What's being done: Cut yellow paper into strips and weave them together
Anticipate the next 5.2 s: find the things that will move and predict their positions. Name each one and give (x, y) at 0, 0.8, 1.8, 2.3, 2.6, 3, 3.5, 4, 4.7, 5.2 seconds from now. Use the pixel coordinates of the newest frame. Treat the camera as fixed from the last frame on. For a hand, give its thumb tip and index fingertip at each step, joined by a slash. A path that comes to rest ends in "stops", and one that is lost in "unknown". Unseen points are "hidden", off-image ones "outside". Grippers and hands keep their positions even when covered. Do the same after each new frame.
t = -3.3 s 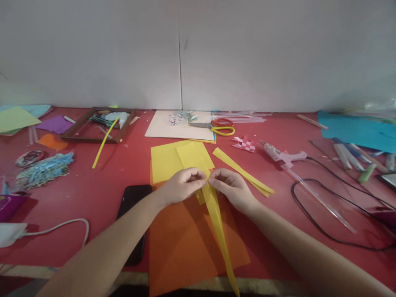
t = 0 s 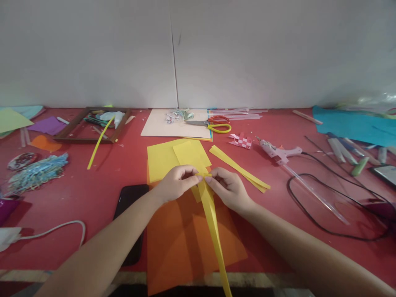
long narrow yellow paper strip: (212, 223) (208, 215) (207, 206) (208, 206) (208, 205) (205, 195) (205, 196) (211, 194) (209, 193) (207, 191)
left hand: (203, 175)/(195, 183) (204, 175)/(190, 182) (205, 178)/(193, 184) (206, 176)/(194, 183) (209, 183)/(193, 190) (207, 178)/(192, 186) (207, 178)/(194, 185) (208, 179)/(198, 186) (207, 178)/(202, 185) (205, 176)/(197, 183)

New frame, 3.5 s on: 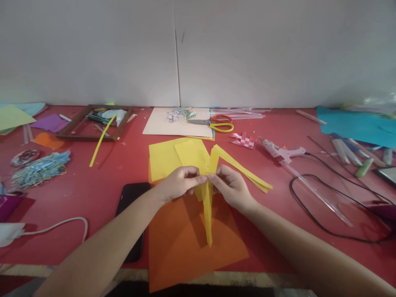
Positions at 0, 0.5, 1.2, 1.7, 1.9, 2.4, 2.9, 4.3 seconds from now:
long narrow yellow paper strip: (207, 195) (213, 193) (211, 192) (209, 191) (209, 191) (210, 186) (210, 186) (208, 183)
left hand: (209, 177)/(196, 184) (210, 178)/(199, 185) (210, 177)/(204, 184) (207, 175)/(199, 182) (206, 174)/(199, 181) (209, 180)/(209, 184) (208, 180)/(208, 184) (207, 176)/(196, 184)

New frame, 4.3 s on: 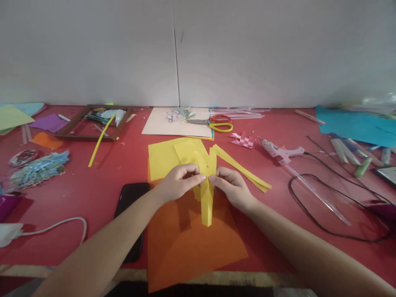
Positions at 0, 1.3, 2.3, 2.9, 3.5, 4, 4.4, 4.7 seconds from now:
long narrow yellow paper strip: (207, 183) (210, 180) (208, 178) (207, 172) stops
left hand: (206, 176)/(195, 184) (209, 181)/(202, 189) (207, 177)/(198, 184) (209, 182)/(205, 187) (207, 179)/(202, 184) (205, 178)/(196, 183) stops

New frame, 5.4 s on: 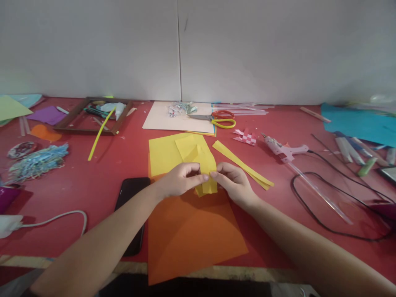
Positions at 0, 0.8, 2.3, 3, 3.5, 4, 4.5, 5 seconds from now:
long narrow yellow paper strip: (207, 165) (208, 162) (211, 161) (211, 160) (202, 160) (200, 158) (218, 163) (237, 162)
wide yellow paper piece: (189, 153) (189, 153) (189, 153) (189, 153) (189, 153) (189, 153) (189, 153) (198, 166)
left hand: (211, 177)/(198, 181) (210, 174)/(202, 178) (212, 175)/(205, 187) (209, 172)/(203, 181) (216, 194)/(207, 190) (210, 171)/(205, 187) (215, 192)/(203, 204) (196, 166)/(194, 154)
right hand: (211, 171)/(218, 180) (212, 170)/(218, 178) (213, 166)/(220, 175) (217, 165)/(222, 178) (205, 176)/(219, 182) (205, 177)/(215, 178) (219, 162)/(218, 166) (244, 159)/(234, 159)

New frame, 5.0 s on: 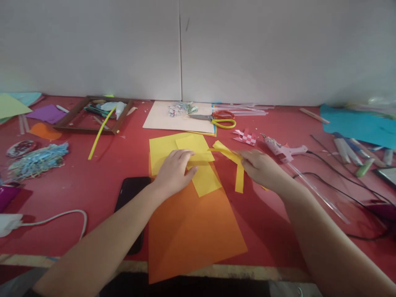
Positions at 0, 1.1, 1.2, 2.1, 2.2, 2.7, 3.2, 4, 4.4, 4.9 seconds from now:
long narrow yellow paper strip: (238, 163) (254, 173) stops
wide yellow paper piece: (199, 166) (197, 174) (197, 175) (200, 178) (200, 179) (211, 167) (208, 174) (209, 168) (219, 156) (240, 161)
large yellow paper sheet: (168, 148) (185, 148) stops
left hand: (196, 166)/(195, 154) (194, 163)/(180, 143) (193, 163)/(181, 143) (192, 167)/(183, 158) (192, 167)/(183, 159) (193, 155)/(190, 155) (200, 163)/(200, 163) (206, 171)/(204, 168) (197, 157)/(195, 158) (208, 167)/(201, 165)
right hand: (245, 159)/(234, 159) (212, 183)/(196, 170) (219, 183)/(197, 171) (208, 181)/(212, 173) (209, 181)/(215, 176) (236, 158)/(232, 158) (206, 186)/(204, 175) (215, 174)/(209, 173) (219, 176)/(215, 180) (212, 171)/(208, 169)

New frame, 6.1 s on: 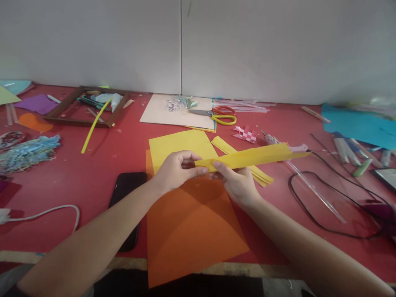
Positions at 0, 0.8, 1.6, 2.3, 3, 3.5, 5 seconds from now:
wide yellow paper piece: (243, 158) (244, 157) (245, 159) (251, 161) (230, 146) (214, 159) (219, 169)
left hand: (209, 171)/(200, 165) (208, 170)/(200, 168) (208, 173)/(197, 164) (210, 176)/(206, 170) (206, 171)/(200, 160) (209, 172)/(202, 172) (213, 190)/(216, 178)
right hand: (215, 162)/(214, 164) (213, 163)/(213, 165) (212, 162)/(215, 168) (210, 167)/(211, 174) (220, 158)/(222, 164) (214, 163)/(218, 171) (234, 147)/(240, 163)

